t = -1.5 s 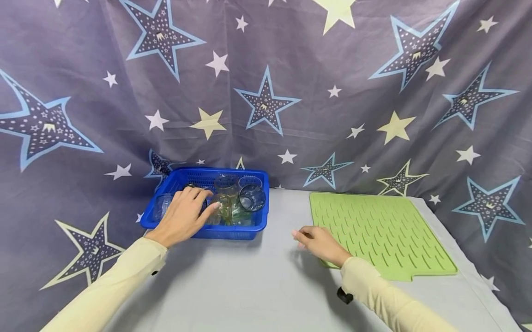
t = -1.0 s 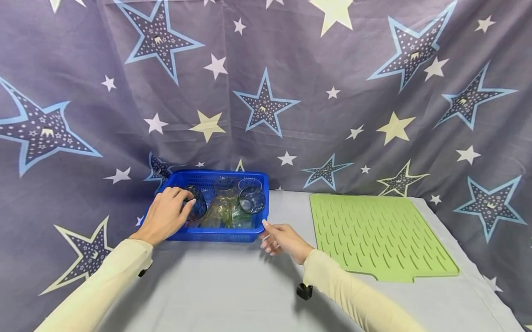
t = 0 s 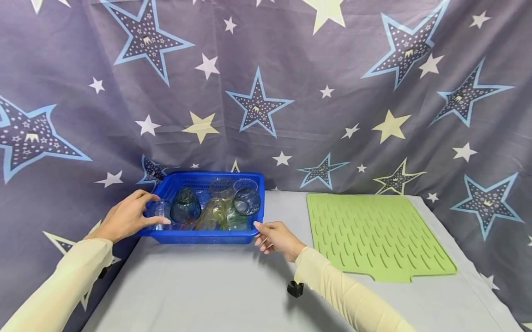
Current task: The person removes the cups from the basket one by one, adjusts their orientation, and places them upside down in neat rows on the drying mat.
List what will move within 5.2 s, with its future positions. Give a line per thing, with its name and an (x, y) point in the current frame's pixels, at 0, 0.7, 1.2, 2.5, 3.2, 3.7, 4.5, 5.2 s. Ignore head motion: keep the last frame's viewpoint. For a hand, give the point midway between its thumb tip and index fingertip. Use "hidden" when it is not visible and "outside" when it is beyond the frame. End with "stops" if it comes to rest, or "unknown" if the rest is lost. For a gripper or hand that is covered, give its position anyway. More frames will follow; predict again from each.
dark smoky glass tumbler: (185, 206) (186, 204) (181, 202) (205, 196) (225, 204) (239, 211) (251, 217) (275, 214)
left hand: (161, 209) (165, 208) (160, 199) (185, 197) (205, 205) (219, 211) (231, 216) (245, 224)
right hand: (248, 230) (249, 230) (249, 229) (249, 230) (249, 230) (250, 230) (263, 212) (283, 206)

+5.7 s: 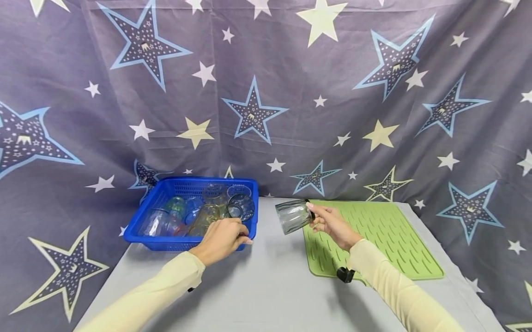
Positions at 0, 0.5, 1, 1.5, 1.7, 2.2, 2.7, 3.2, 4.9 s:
dark smoky glass tumbler: (294, 216) (319, 214) (340, 216) (359, 223) (368, 223) (385, 219) (392, 215) (394, 214) (391, 208)
right hand: (300, 208) (324, 202) (341, 203) (354, 205) (362, 207) (381, 203) (390, 201) (393, 201) (389, 199)

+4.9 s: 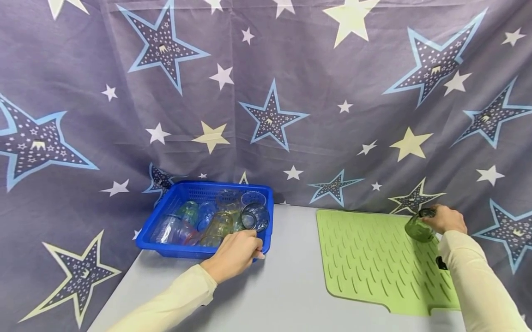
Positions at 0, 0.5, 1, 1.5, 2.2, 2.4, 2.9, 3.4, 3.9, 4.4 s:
left hand: (256, 252) (256, 252) (256, 252) (256, 250) (255, 251) (254, 251) (253, 249) (251, 251) (250, 251) (220, 219)

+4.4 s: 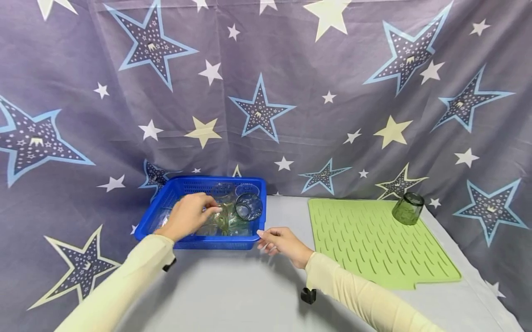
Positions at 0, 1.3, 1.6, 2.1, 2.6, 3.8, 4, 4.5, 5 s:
amber glass tumbler: (223, 195) (223, 195) (225, 193) (223, 192) (216, 189) (223, 187) (222, 186) (235, 193) (245, 196)
left hand: (214, 210) (213, 201) (209, 201) (212, 194) (203, 186) (204, 184) (203, 184) (214, 189) (224, 194)
right hand: (252, 236) (253, 237) (253, 236) (253, 236) (253, 237) (252, 237) (252, 237) (253, 237) (263, 209)

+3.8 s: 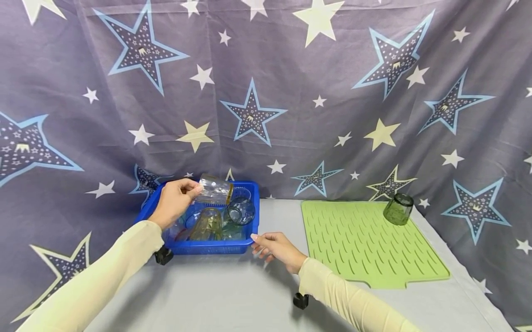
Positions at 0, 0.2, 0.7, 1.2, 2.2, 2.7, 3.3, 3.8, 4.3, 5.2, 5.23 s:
amber glass tumbler: (215, 191) (215, 189) (228, 196) (238, 199) (263, 200) (281, 203) (305, 210) (323, 214) (338, 218) (371, 223) (372, 223)
left hand: (197, 188) (196, 188) (206, 193) (217, 197) (239, 225) (245, 243) stops
right hand: (246, 240) (246, 240) (246, 240) (256, 212) (270, 196) (286, 196) (304, 200) (318, 203) (335, 204) (365, 207) (366, 207)

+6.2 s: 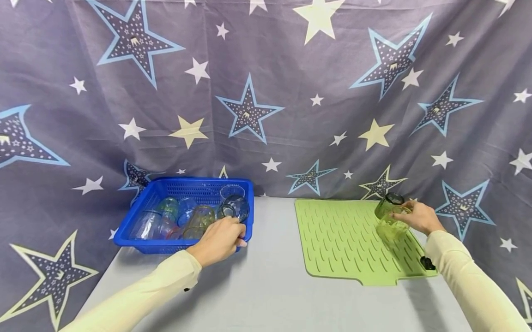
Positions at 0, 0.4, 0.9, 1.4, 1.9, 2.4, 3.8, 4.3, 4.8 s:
amber glass tumbler: (393, 227) (401, 227) (406, 227) stops
right hand: (389, 209) (394, 211) (396, 214) (397, 216) (394, 217) (394, 215) (305, 220) (267, 237) (242, 238)

